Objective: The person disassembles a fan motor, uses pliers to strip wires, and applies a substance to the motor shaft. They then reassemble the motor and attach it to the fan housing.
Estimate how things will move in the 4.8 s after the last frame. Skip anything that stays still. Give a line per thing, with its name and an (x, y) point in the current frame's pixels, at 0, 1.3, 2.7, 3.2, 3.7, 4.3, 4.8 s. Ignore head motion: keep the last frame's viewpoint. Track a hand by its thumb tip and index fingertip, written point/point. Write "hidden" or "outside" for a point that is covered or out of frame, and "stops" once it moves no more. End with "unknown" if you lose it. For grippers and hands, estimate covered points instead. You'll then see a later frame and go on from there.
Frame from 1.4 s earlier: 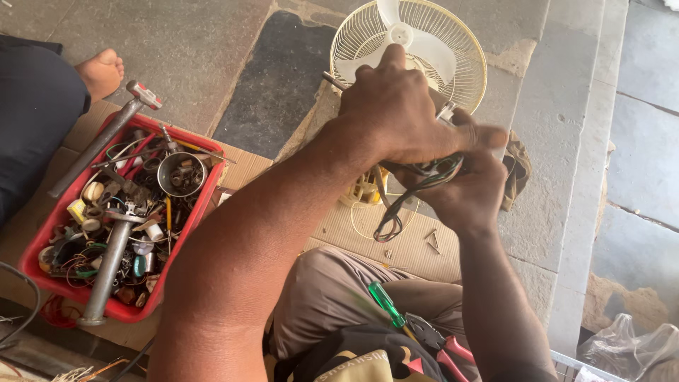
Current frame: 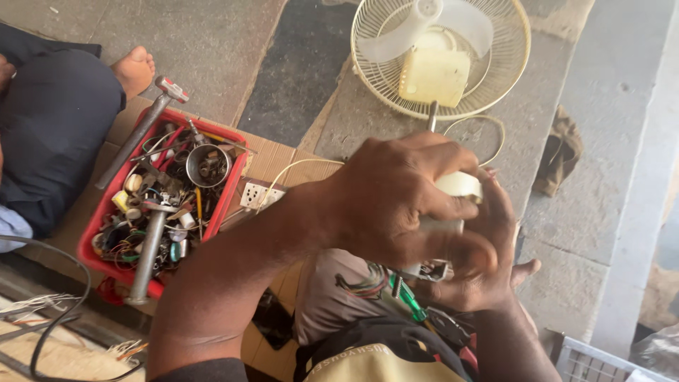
grey metal fan motor with wires: (437, 236) (433, 186) (469, 189) (465, 163) (433, 168) (458, 176) (449, 182)
motor front cover with cream plastic disc: (456, 187) (430, 135) (455, 140) (434, 123) (391, 149) hidden hidden
left hand: (466, 266)/(455, 213) (414, 239)/(416, 146) (456, 256)/(448, 158) (463, 228)/(431, 137) (394, 270)/(442, 199) (412, 206)/(445, 122) (406, 188)/(437, 134)
right hand: (425, 287)/(485, 173) (472, 253)/(545, 170) (548, 214)/(509, 164) (517, 174)/(466, 159) (483, 170)/(454, 176) (514, 181)/(469, 184) (498, 179)/(457, 185)

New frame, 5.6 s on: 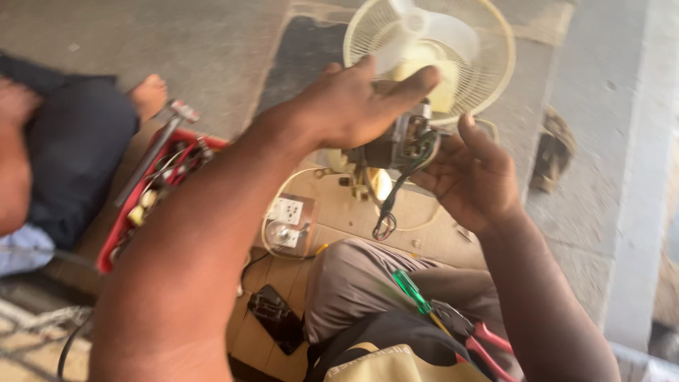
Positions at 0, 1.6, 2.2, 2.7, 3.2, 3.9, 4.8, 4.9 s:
grey metal fan motor with wires: (395, 138) (356, 102) (353, 103) (340, 105) (336, 110) (335, 122) (332, 107) (330, 106)
red-handled pliers: (469, 332) (569, 253) (417, 148) (408, 147) (393, 147) (421, 121) (385, 153) (420, 134)
left hand: (432, 87)/(365, 62) (395, 65)/(365, 69) (385, 63)/(352, 65) (367, 62)/(337, 64) (368, 68)/(323, 66) (370, 109)/(312, 85) (359, 71)/(315, 67) (352, 68)/(308, 63)
right hand: (473, 120)/(420, 131) (543, 317)/(547, 267) (381, 205)/(432, 147) (371, 196)/(426, 145) (364, 206)/(399, 153) (385, 188)/(431, 116) (363, 219)/(398, 148) (383, 196)/(428, 139)

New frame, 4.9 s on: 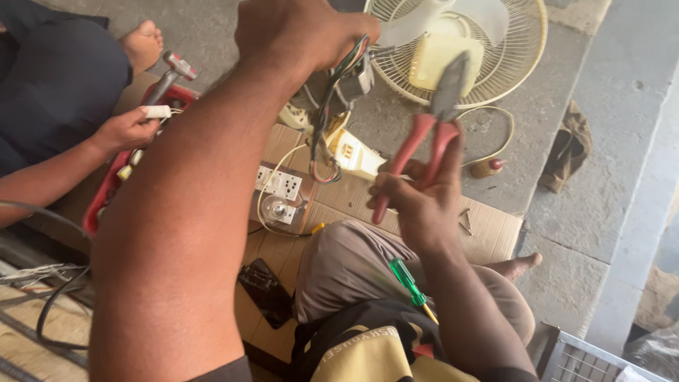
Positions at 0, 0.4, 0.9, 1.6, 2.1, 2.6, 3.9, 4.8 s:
grey metal fan motor with wires: (342, 76) (343, 68) (345, 72) (343, 76) (341, 74) (347, 75) (351, 109) (355, 84)
red-handled pliers: (438, 119) (386, 161) (384, 148) (386, 161) (383, 158) (415, 139) (421, 124) (412, 155)
left hand: (371, 36)/(322, 25) (366, 24)/(324, 20) (391, 13)/(319, 11) (380, 23)/(334, 16) (376, 25)/(340, 35) (378, 27)/(348, 35) (386, 92)/(348, 61) (392, 42)/(330, 27)
right hand: (388, 180)/(443, 125) (361, 214)/(405, 153) (362, 201)/(407, 139) (373, 219)/(398, 154) (376, 214)/(396, 151) (422, 181)/(438, 136) (446, 147)/(423, 130) (429, 164)/(401, 157)

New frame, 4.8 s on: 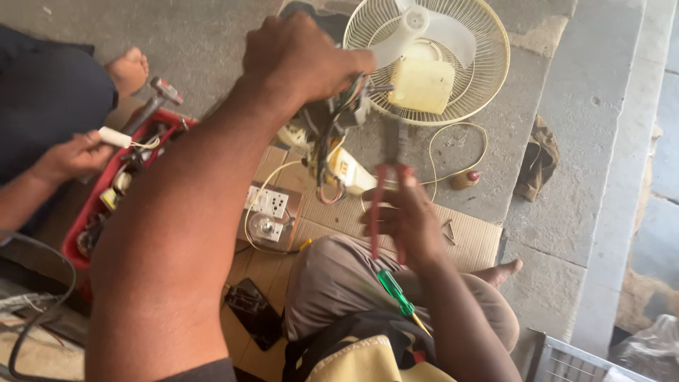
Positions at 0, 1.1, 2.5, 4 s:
grey metal fan motor with wires: (337, 104) (404, 124) (409, 130) (397, 146)
red-handled pliers: (395, 170) (542, 171) (529, 165) (514, 227)
left hand: (370, 65)/(312, 52) (447, 99)/(394, 59) (456, 100)/(400, 64) (444, 145)/(396, 95)
right hand: (411, 177)/(384, 172) (550, 234)/(567, 211) (551, 202)/(607, 162) (566, 309)/(584, 247)

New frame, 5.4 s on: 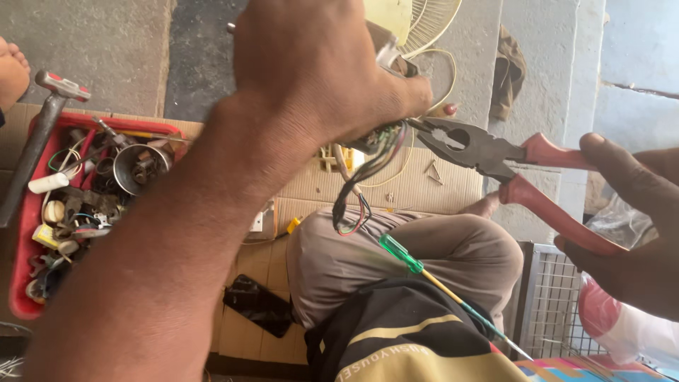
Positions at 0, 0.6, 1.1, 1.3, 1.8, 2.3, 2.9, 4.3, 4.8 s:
grey metal fan motor with wires: (373, 106) (388, 110) (400, 109) (382, 106) (377, 95) (380, 104) (364, 105) (389, 114) (399, 115)
red-handled pliers: (509, 162) (526, 185) (526, 189) (514, 178) (503, 184) (509, 202) (488, 185) (476, 277) (476, 277)
left hand: (430, 84)/(367, 17) (436, 98)/(381, 48) (438, 99)/(376, 43) (435, 105)/(377, 55) (426, 111)/(345, 53) (430, 118)/(353, 60) (415, 103)/(370, 48) (465, 8)/outside (420, 56)/(327, 31)
right hand: (556, 226)/(567, 150) (558, 246)/(568, 166) (545, 253)/(563, 168) (549, 257)/(584, 163) (544, 270)/(576, 168) (540, 285)/(551, 196) (549, 261)/(518, 215) (437, 50)/(371, 76) (436, 66)/(383, 82)

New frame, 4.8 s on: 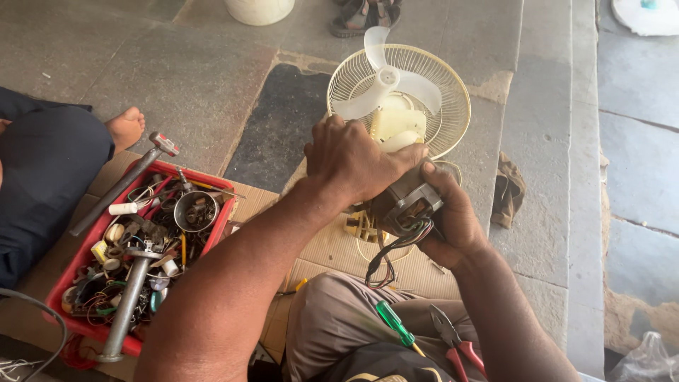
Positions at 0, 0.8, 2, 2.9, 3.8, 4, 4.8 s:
grey metal fan motor with wires: (403, 199) (402, 206) (420, 226) (437, 240) (392, 243) (384, 238) (407, 261)
motor front cover with cream plastic disc: (401, 143) (383, 156) (380, 155) (412, 159) (382, 161) (380, 159) (398, 166)
left hand: (421, 158)/(357, 133) (404, 173)/(370, 139) (402, 166)/(384, 150) (436, 175)/(406, 163) (396, 191)/(364, 157) (376, 178)/(357, 166) (390, 186)/(371, 171)
right hand: (432, 166)/(394, 174) (426, 172)/(393, 178) (447, 197)/(409, 203) (469, 215)/(423, 213) (419, 221)/(395, 220) (413, 222)/(385, 222) (440, 238)/(393, 232)

